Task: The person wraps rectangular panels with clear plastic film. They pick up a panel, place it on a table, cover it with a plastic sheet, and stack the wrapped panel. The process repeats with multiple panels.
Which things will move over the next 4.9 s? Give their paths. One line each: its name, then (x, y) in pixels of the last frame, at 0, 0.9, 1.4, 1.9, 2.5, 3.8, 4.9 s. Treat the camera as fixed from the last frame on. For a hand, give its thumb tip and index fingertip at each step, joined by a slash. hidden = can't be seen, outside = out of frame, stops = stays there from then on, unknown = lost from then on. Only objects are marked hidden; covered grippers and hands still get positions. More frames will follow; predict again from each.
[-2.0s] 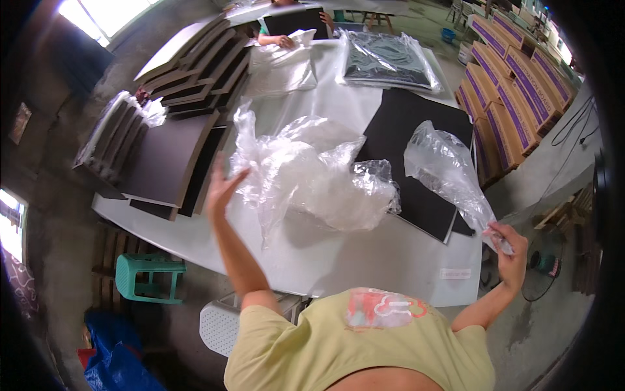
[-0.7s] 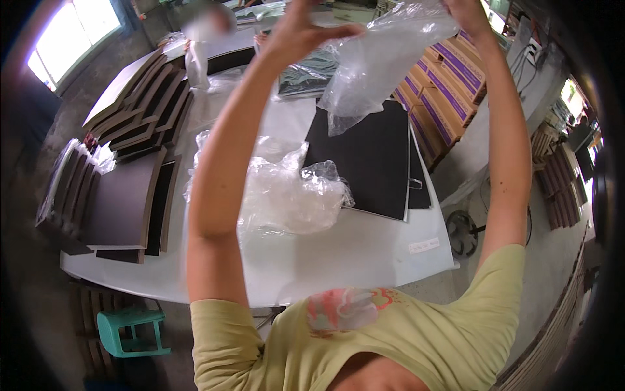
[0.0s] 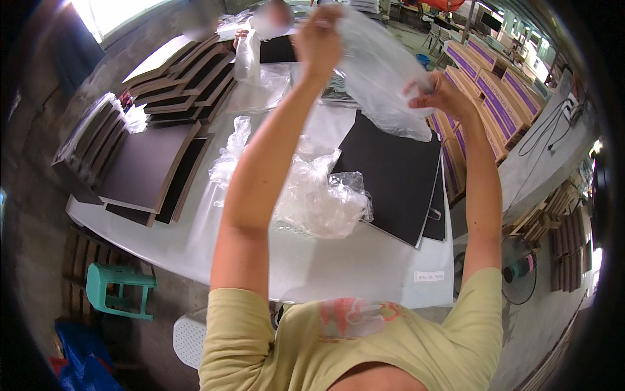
clear plastic bag: (383, 78) (275, 95) (253, 97) (191, 171) (113, 167) (154, 164) (165, 177)
left hand: (335, 12)/(338, 12) (232, 40)/(235, 43) (157, 116)/(167, 116) (99, 173)/(102, 176) (70, 165)/(73, 164) (127, 177)/(125, 166) (134, 153)/(135, 145)
right hand: (410, 109)/(408, 93) (318, 101)/(318, 96) outside (220, 67)/(229, 67) (145, 178)/(146, 177) (176, 189)/(190, 164) unknown

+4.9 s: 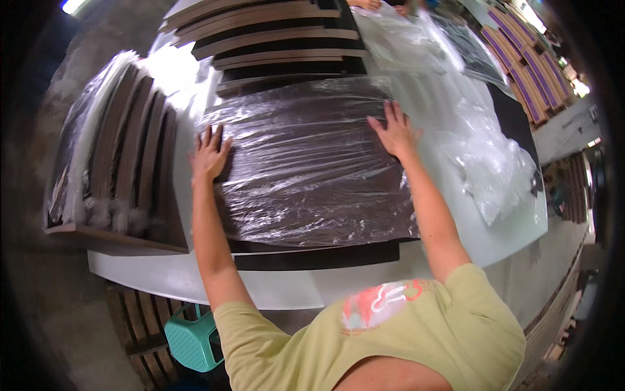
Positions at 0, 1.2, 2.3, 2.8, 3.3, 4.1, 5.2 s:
clear plastic bag: (308, 166) (329, 165) (302, 164) (239, 337) (197, 351) (150, 282) (115, 293)
black and white panel: (117, 241) (117, 241) (117, 241) (117, 241) (117, 241) (126, 211) (113, 296)
left hand: (233, 139)/(219, 125) (260, 211)/(235, 185) (262, 356)/(238, 357) (203, 357)/(193, 344) (155, 352)/(143, 343) (114, 266)/(106, 264) (72, 280)/(71, 269)

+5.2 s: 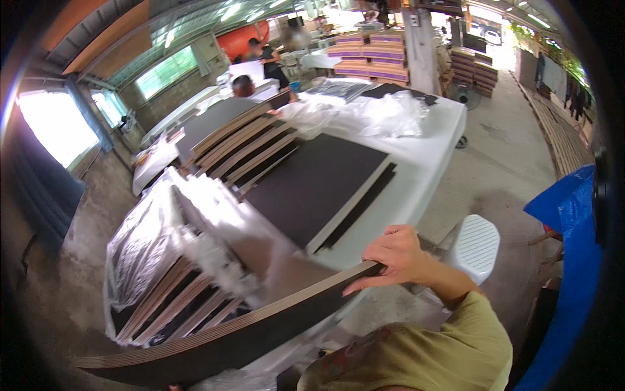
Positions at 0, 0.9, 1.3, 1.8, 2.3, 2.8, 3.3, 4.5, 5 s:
clear plastic bag: (234, 382) (205, 212) (226, 214) (297, 163) (367, 186) (390, 195) (417, 198) (411, 234) (442, 228)
black and white panel: (244, 337) (337, 169) (329, 193) (331, 187) stops
left hand: (168, 380)/(161, 378) (279, 116)/(251, 117) (276, 158)/(267, 157) (353, 147)/(348, 135) (342, 144)/(339, 146) (417, 208)/(390, 185) (449, 160)/(445, 160) (364, 270)/(359, 265) (439, 300)/(436, 297)
right hand: (352, 294)/(380, 264) (391, 166)/(394, 176) (371, 169)/(386, 167) (348, 165)/(339, 135) (393, 125)/(388, 115) (413, 154)/(398, 140) (454, 148)/(443, 135) (453, 157)/(440, 169) (444, 159)/(427, 160)

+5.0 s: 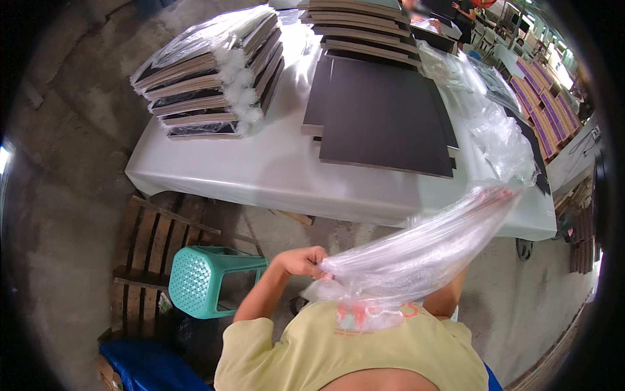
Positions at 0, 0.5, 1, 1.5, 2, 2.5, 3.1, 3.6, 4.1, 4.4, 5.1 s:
clear plastic bag: (410, 252) (372, 235) (347, 235) (364, 230) (365, 224) (382, 214) (384, 181) (387, 212) (385, 204) (390, 203) outside
black and white panel: (384, 115) (384, 115) (384, 115) (384, 115) (384, 115) (384, 115) (389, 120) (388, 142) (385, 142) (392, 140) (393, 33)
left hand: (321, 282)/(327, 279) (276, 239)/(288, 218) (238, 239)/(242, 210) (272, 259)/(282, 229) (282, 243)/(294, 208) (298, 221)/(299, 204) (315, 169)/(312, 150) (312, 204)/(312, 193) (312, 188)/(312, 182) (313, 186)/(316, 184) outside
right hand: (484, 210)/(471, 188) (454, 218)/(437, 207) (444, 226)/(421, 213) (467, 198)/(457, 183) (445, 208)/(438, 213) (448, 226)/(445, 211) (443, 181)/(452, 171) (457, 203)/(460, 199) (451, 218)/(456, 201) (455, 221)/(459, 214) (507, 30)/(500, 27)

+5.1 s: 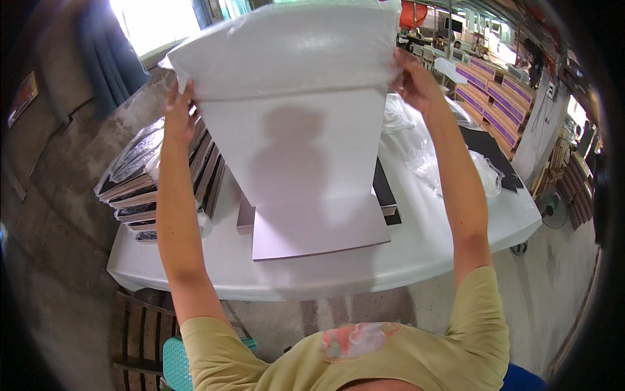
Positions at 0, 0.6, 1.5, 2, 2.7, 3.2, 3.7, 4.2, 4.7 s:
clear plastic bag: (288, 54) (307, 111) (302, 217) (309, 217) (283, 211) (133, 133) (123, 122) (149, 152) (150, 148)
black and white panel: (293, 112) (308, 140) (298, 214) (308, 214) (284, 210) (132, 133) (122, 123) (149, 152) (150, 148)
left hand: (191, 82)/(189, 83) (238, 159)/(236, 155) (232, 265)/(229, 252) (232, 287)/(233, 284) (208, 274)/(202, 281) (40, 188)/(38, 199) (69, 170)/(70, 176) (97, 194)/(98, 198) (81, 208)/(78, 208)
right hand: (397, 53)/(391, 54) (376, 137)/(379, 137) (399, 241)/(399, 238) (395, 265)/(393, 258) (361, 294)/(365, 292) (230, 174)/(233, 170) (152, 144)/(155, 143) (154, 170)/(158, 167) (163, 188)/(166, 185)

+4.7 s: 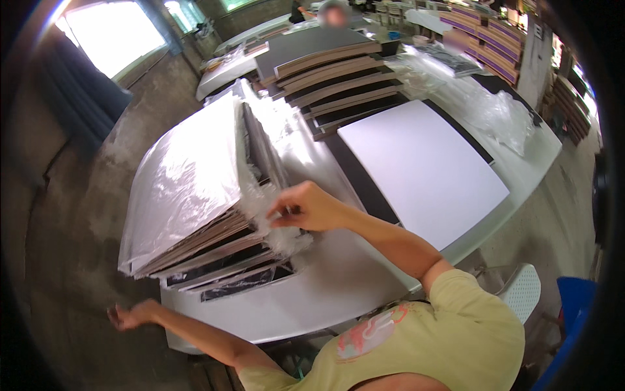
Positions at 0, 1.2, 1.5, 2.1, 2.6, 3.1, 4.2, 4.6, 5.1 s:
clear plastic bag: hidden (502, 89) (531, 54) (546, 134) (554, 193) (550, 210) (536, 219) (515, 223) (512, 232)
left hand: (115, 305)/(110, 305) (537, 158)/(530, 149) (535, 116)/(531, 90) (529, 126)/(530, 140) (549, 195)/(538, 198) (546, 193)/(542, 189) (505, 240)/(499, 238) (500, 224)/(492, 215) (513, 227)/(503, 215)
right hand: (278, 225)/(277, 217) (511, 72)/(510, 71) (529, 60)/(525, 53) (568, 129)/(558, 104) (562, 169)/(560, 143) (558, 190)/(558, 178) (571, 170)/(571, 168) (536, 201)/(535, 182) (526, 202)/(522, 193)

